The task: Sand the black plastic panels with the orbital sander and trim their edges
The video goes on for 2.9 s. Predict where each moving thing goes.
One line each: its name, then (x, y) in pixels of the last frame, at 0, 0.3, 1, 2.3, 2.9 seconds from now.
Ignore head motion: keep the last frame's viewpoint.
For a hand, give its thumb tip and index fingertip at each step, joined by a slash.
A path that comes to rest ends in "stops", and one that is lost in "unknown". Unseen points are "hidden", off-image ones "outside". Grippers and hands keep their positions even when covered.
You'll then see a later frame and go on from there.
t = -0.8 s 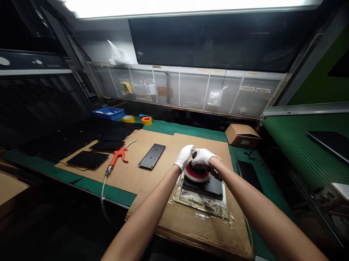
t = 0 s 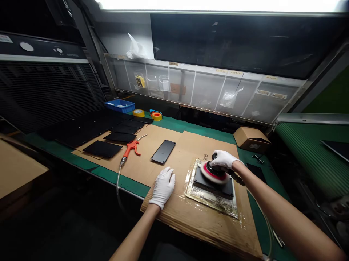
red and black orbital sander: (214, 170) (210, 174) (207, 171) (202, 172) (205, 170)
right hand: (213, 164)/(214, 160) (210, 168)/(210, 164) (205, 166)/(206, 162) (199, 163)/(199, 161) (202, 162)/(203, 161)

